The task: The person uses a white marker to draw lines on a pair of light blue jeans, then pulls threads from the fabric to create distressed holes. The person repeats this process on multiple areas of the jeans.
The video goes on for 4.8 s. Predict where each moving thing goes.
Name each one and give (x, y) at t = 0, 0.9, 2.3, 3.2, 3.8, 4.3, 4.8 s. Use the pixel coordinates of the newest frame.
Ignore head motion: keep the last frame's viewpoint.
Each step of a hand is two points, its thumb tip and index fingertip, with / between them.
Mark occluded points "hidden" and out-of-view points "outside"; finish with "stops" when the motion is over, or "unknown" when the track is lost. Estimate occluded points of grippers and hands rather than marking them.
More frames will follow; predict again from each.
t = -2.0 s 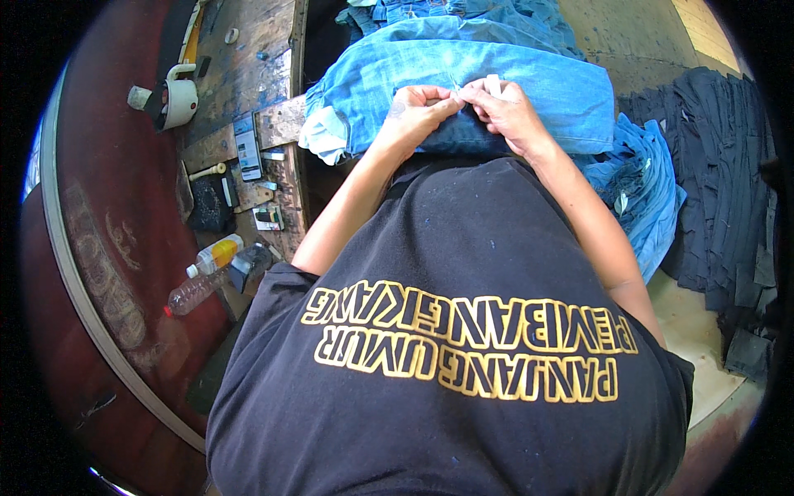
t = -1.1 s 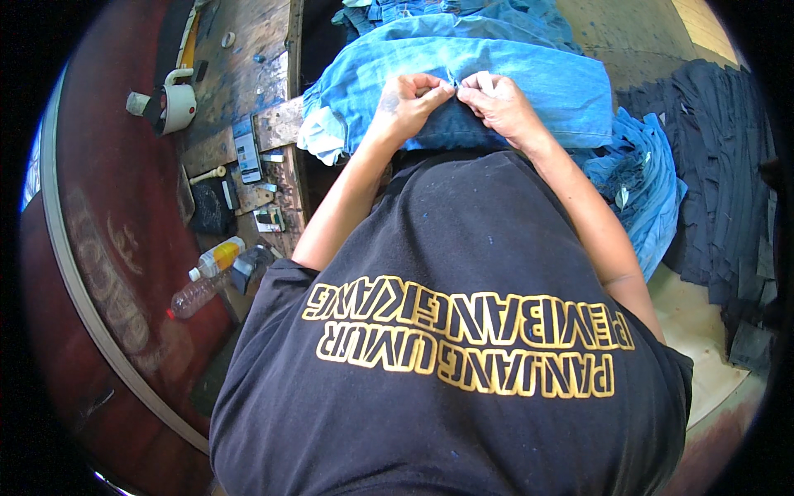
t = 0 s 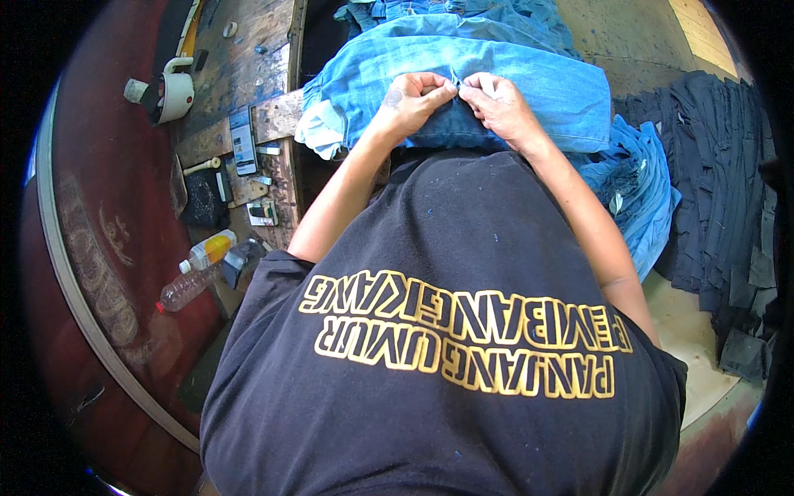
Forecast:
white marker-like tool: (488, 82) (486, 90) (501, 110) (484, 119) (483, 124) (490, 131) (490, 129)
light blue ripped jeans: (450, 79) (443, 82) (443, 83) (438, 90) stops
left hand: (454, 89)/(454, 93) (442, 94)/(439, 91) (440, 90)/(423, 134) (435, 114)/(416, 143) (433, 116)/(417, 146) stops
right hand: (459, 89)/(460, 96) (458, 90)/(455, 93) (468, 105)/(463, 112) (452, 115)/(451, 124) (456, 119)/(453, 125) (458, 124)/(456, 131) (463, 120)/(459, 126)

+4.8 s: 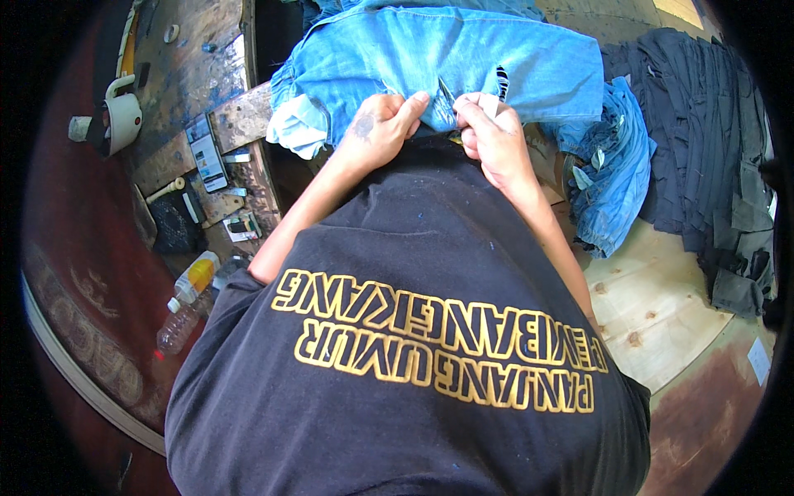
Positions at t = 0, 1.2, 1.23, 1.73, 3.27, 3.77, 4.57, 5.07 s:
white marker-like tool: (489, 107) (546, 83) (552, 86) (542, 92) (545, 88) (528, 54) (417, 133) (492, 131)
light blue ripped jeans: (434, 69) (449, 69) (452, 69) (457, 67) (450, 65) (433, 75) hidden hidden
left hand: (428, 99)/(404, 135) (476, 68)/(475, 64) (473, 67)/(472, 63) (479, 71)/(478, 67) (486, 81)/(465, 109) (308, 112)/(276, 103) unknown
right hand: (459, 99)/(454, 105) (524, 74)/(523, 66) (524, 72)/(524, 65) (513, 80)/(499, 79) (501, 78)/(517, 67) (498, 40)/(485, 38) (391, 147)/(388, 149) (472, 130)/(467, 123)

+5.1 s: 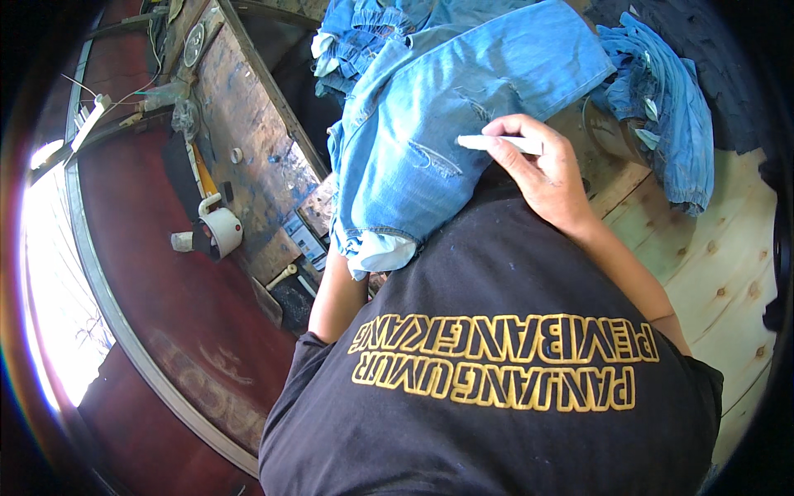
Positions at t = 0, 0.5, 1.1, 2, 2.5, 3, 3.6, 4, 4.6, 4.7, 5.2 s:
white marker-like tool: (500, 144) (491, 174) (494, 176) hidden hidden (544, 107) (513, 109) (505, 109) (509, 96) (496, 106) (526, 105)
light blue ripped jeans: hidden hidden hidden (460, 108) (476, 98) hidden hidden hidden hidden (454, 102) (453, 104)
right hand: (481, 152)/(479, 147) (481, 174)/(481, 166) (485, 176)/(482, 169) (386, 263)/(370, 240) (371, 252)/(364, 227) (545, 95)/(518, 103) (501, 115)/(493, 106) (499, 110)/(493, 101) (493, 105)/(488, 95) (492, 104)/(486, 94) (513, 110)/(506, 100)

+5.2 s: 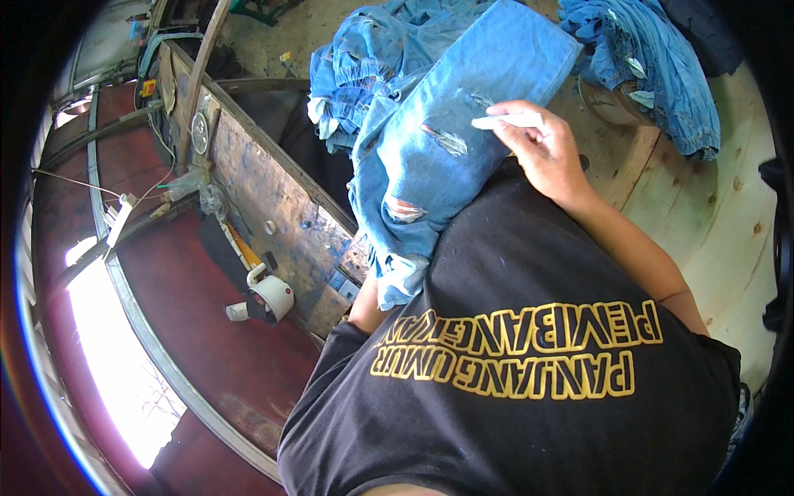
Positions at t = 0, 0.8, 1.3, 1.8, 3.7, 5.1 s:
white marker-like tool: (505, 122) (518, 90) (513, 78) (511, 82) hidden (658, 90)
light blue ripped jeans: (447, 136) (449, 122) (448, 126) (446, 130) outside (421, 48)
left hand: (421, 164)/(428, 146) (372, 171)/(383, 156) (349, 185)/(362, 171) (332, 199)/(347, 186) outside (385, 87)/(359, 96)
right hand: (494, 131)/(486, 123) (516, 90)/(508, 81) (503, 88)/(493, 83) (503, 87)/(494, 81) unknown

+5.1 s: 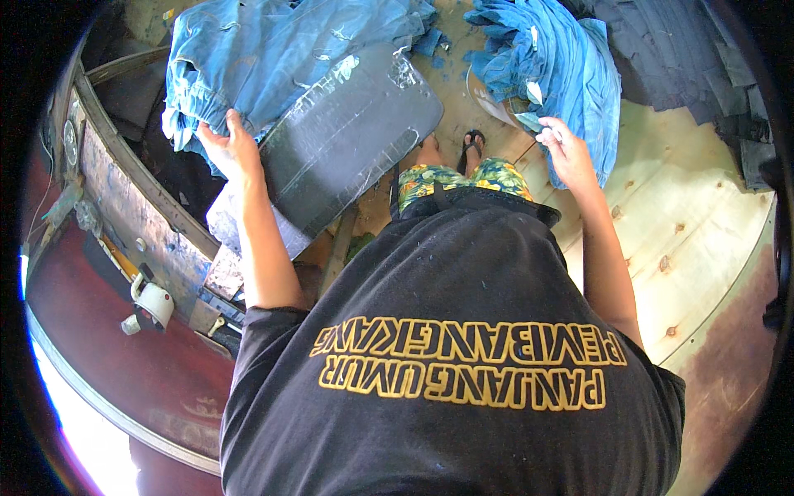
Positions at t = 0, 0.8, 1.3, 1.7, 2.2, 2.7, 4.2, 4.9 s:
white marker-like tool: (548, 135) (539, 109) (543, 102) (562, 126) (595, 145) (609, 142) (482, 112) hidden
light blue ripped jeans: (279, 56) (279, 39) (279, 39) (281, 45) stops
light blue jeans: (568, 74) (568, 74) (568, 74) (568, 74) (568, 74) (568, 74) (571, 88) (490, 56)
left hand: (231, 112)/(206, 120) (232, 106)/(206, 118) (237, 108)/(208, 120) (237, 112)/(216, 113) (234, 111)/(212, 120) (226, 106)/(211, 109) (489, 119)/(488, 126) (387, 42)/(388, 58)
right hand: (547, 133)/(543, 122) (537, 110)/(530, 95) (539, 106)/(535, 92) (555, 126)/(552, 113) (588, 142)/(583, 133) (602, 133)/(603, 135) (617, 132)/(632, 117) (435, 145)/(432, 106)

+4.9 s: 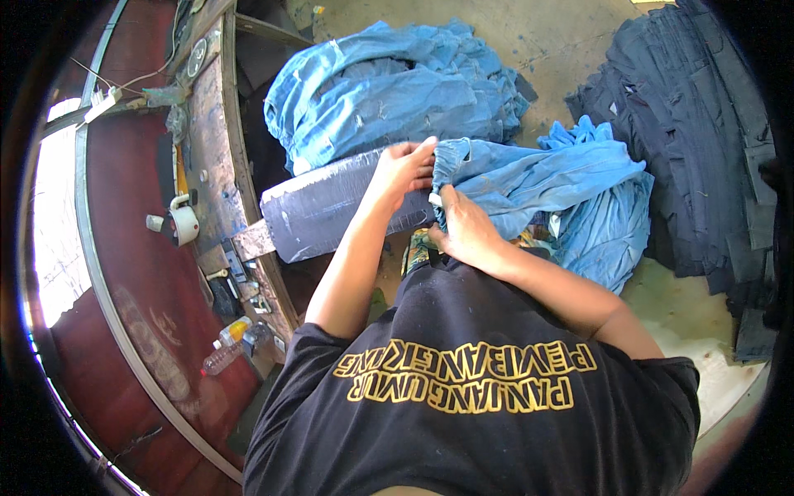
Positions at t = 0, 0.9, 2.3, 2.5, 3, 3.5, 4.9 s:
white marker-like tool: hidden (402, 151) (360, 196) (359, 189) (361, 225) (360, 190) (356, 208)
light blue jeans: (527, 180) (352, 198) (361, 212) (364, 211) (364, 208) (359, 208) (357, 209)
left hand: (434, 141)/(434, 152) (256, 217)/(259, 221) (363, 151)/(359, 151) (362, 148)/(360, 145) (364, 148)/(362, 143) (362, 148)/(359, 147) (361, 150)/(355, 154)
right hand: (434, 229)/(445, 200) (395, 157)/(402, 147) (358, 182)/(355, 186) (357, 178)/(355, 183) (361, 210)/(358, 211) (359, 181)/(356, 186) (356, 194)/(354, 199)

